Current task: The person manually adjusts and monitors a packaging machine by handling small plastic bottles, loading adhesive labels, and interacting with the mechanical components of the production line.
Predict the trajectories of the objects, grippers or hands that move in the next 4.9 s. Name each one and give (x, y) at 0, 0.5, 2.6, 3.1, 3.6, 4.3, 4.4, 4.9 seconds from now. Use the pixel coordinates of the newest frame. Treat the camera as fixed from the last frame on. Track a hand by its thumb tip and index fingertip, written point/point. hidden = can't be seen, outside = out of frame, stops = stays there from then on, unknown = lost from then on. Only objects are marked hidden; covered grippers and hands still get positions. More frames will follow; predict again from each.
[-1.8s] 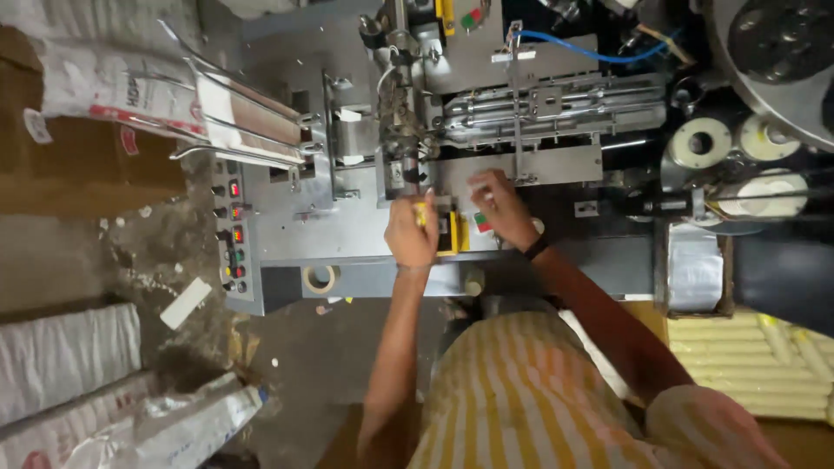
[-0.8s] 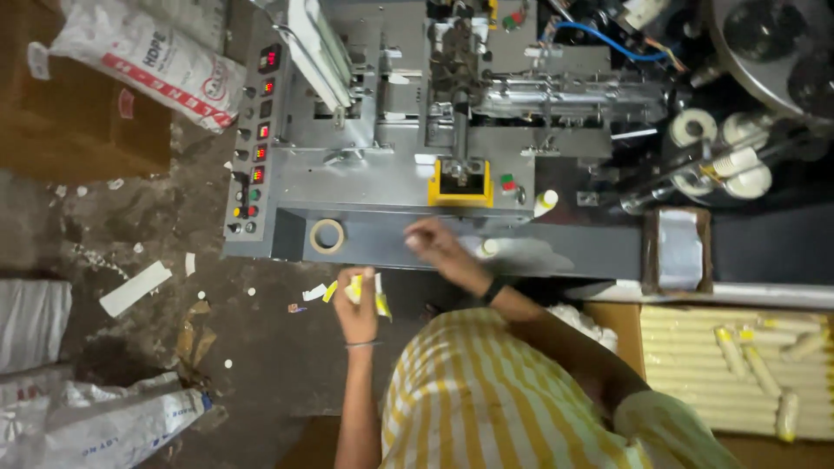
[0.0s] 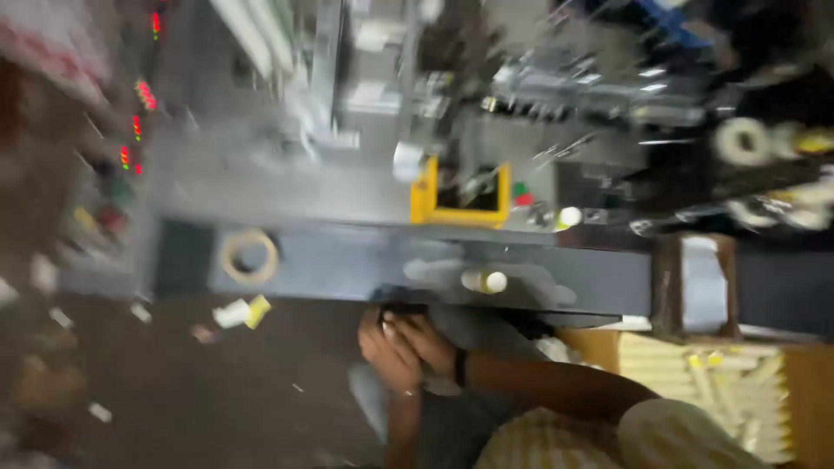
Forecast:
crumpled yellow and white paper: (438, 349) (473, 357) hidden hidden hidden hidden hidden hidden
stack of white and yellow paper cups: hidden hidden (823, 102) hidden hidden (559, 208) (584, 199) (552, 166)
left hand: (385, 328)/(372, 311) (411, 323)/(410, 310) (412, 273)/(412, 256) (406, 276)/(408, 262) (402, 285)/(410, 275) (543, 163)/(517, 154) (535, 160)/(515, 152) (528, 174)/(523, 149)
right hand: (392, 314)/(383, 321) (459, 340)/(464, 352) (796, 124)/(816, 97) unknown

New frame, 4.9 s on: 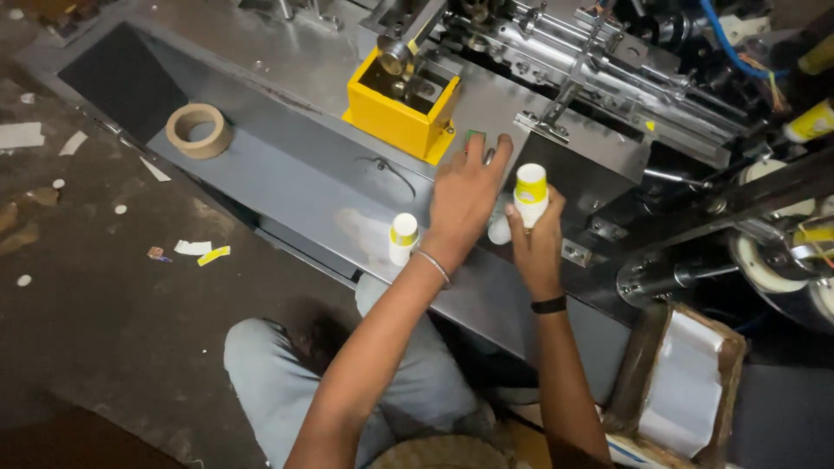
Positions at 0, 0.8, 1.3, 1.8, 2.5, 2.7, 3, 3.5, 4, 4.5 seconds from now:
stack of white and yellow paper cups: (530, 194) (542, 236) (549, 235) (475, 127) stops
left hand: (491, 173)/(499, 138) (370, 365)/(366, 360) (377, 378)/(380, 368) (379, 360)/(384, 353) (246, 197)/(242, 196) outside outside outside outside outside
right hand: (506, 208)/(539, 185) (495, 264)/(521, 247) (500, 265)/(528, 249) (659, 78)/(680, 72) outside outside outside outside outside outside

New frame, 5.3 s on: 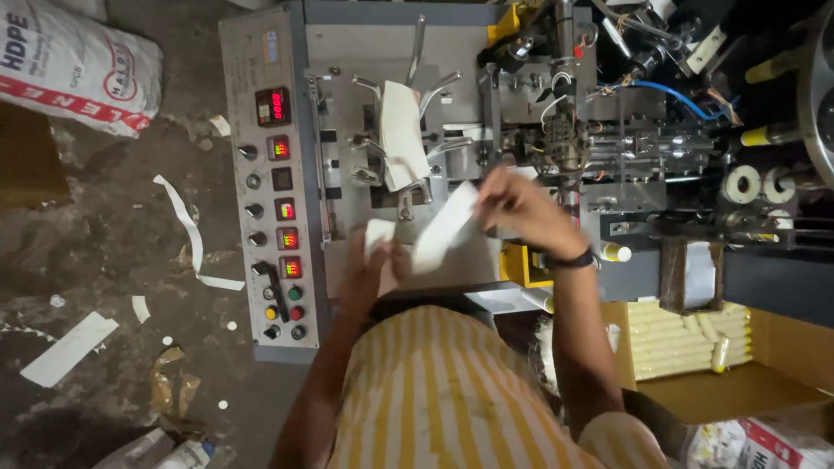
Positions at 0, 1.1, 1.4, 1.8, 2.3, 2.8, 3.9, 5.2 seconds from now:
bunch of white curved paper blanks: (379, 242) (368, 251) (396, 243) (382, 273) (360, 308) (359, 313) (396, 298) (460, 306)
left hand: (382, 248)/(367, 231) (375, 250)/(372, 227) (418, 245)/(414, 225) (382, 269)/(382, 242) (356, 302)/(356, 286) (357, 306)/(358, 291) (401, 282)/(398, 269) (425, 282)/(437, 268)
right hand: (481, 213)/(482, 199) (510, 133)/(520, 127) (433, 270)/(427, 257) (491, 155)/(488, 158) (491, 147)/(509, 152) (482, 140)/(501, 145) (473, 244)/(471, 252) (497, 293)/(513, 300)

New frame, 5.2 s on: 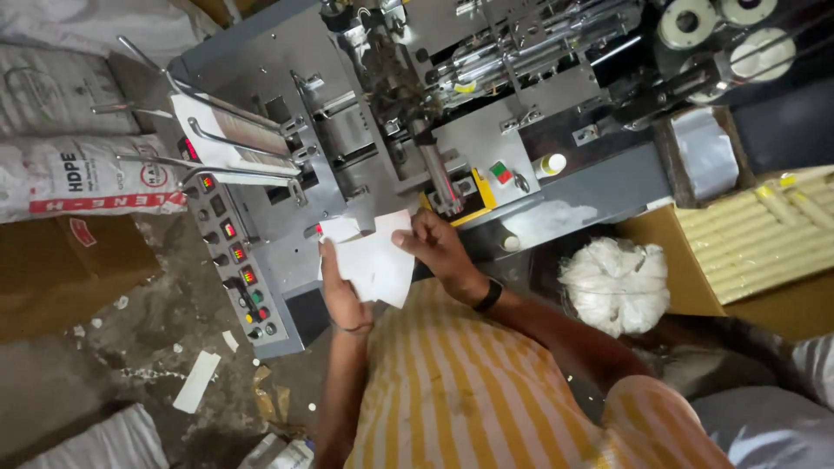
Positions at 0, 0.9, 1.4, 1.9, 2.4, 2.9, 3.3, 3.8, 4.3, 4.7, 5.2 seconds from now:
bunch of white curved paper blanks: (370, 261) (372, 201) (388, 221) (382, 224) (378, 249) (381, 264) (385, 278) (377, 328) (337, 282) (354, 269) (349, 269)
small yellow and white paper scrap: (465, 87) (483, 75) (488, 83) hidden hidden hidden hidden hidden hidden hidden hidden
left hand: (327, 247)/(343, 231) (373, 205)/(364, 185) (368, 191)/(378, 185) (377, 220)/(383, 220) (365, 239)/(379, 248) (377, 273)/(364, 251) (382, 288)/(367, 267) (370, 301)/(380, 311) (320, 278)/(316, 271) (341, 266)/(340, 256) (333, 266)/(329, 265)
right hand: (400, 237)/(424, 240) (480, 90)/(491, 83) (497, 94)/(498, 93) (517, 142)/(519, 132) (516, 165)/(517, 153) (519, 139)/(530, 130) (388, 280)/(384, 267) (370, 319)/(370, 310) (322, 270)/(321, 256) (350, 253)/(347, 248) (349, 260)/(350, 255)

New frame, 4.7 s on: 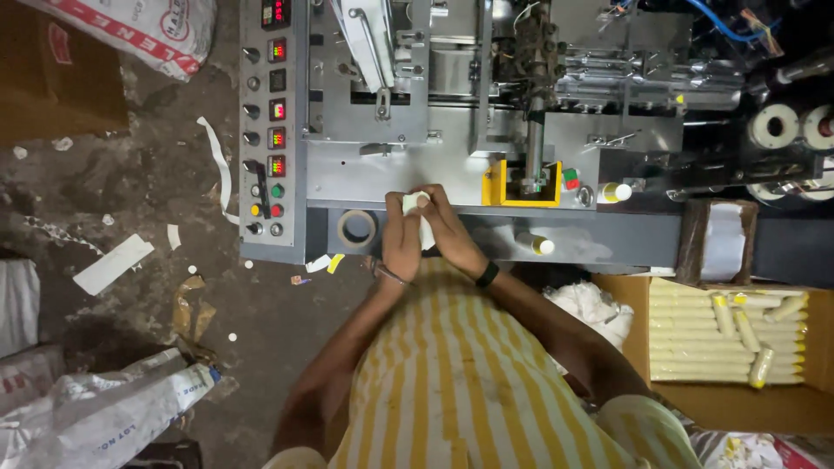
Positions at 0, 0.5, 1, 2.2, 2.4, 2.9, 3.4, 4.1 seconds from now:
bunch of white curved paper blanks: (418, 218) (410, 215) (420, 209) (447, 196) stops
left hand: (411, 210)/(410, 199) (400, 206)/(395, 203) (395, 207)/(395, 200) (318, 192)/(299, 187) (330, 195)/(304, 185) (334, 199)/(296, 190) (324, 222)/(278, 206) (319, 225)/(276, 204)
right hand: (423, 201)/(416, 193) (411, 206)/(410, 202) (422, 198)/(424, 194) (446, 191)/(448, 181) (447, 189)/(446, 178) (450, 189)/(451, 177) stops

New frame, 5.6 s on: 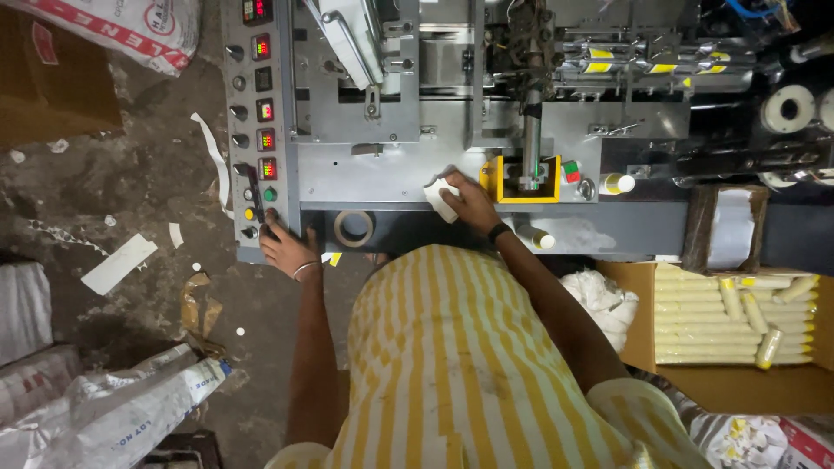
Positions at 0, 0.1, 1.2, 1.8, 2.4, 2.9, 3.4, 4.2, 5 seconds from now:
left hand: (311, 232)/(265, 215) (311, 230)/(264, 218) (310, 231)/(264, 214) (310, 229)/(264, 212) (310, 227)/(262, 212) (309, 228)/(262, 212) (323, 209)/(298, 197) (415, 26)/(412, 11) (421, 37)/(414, 17)

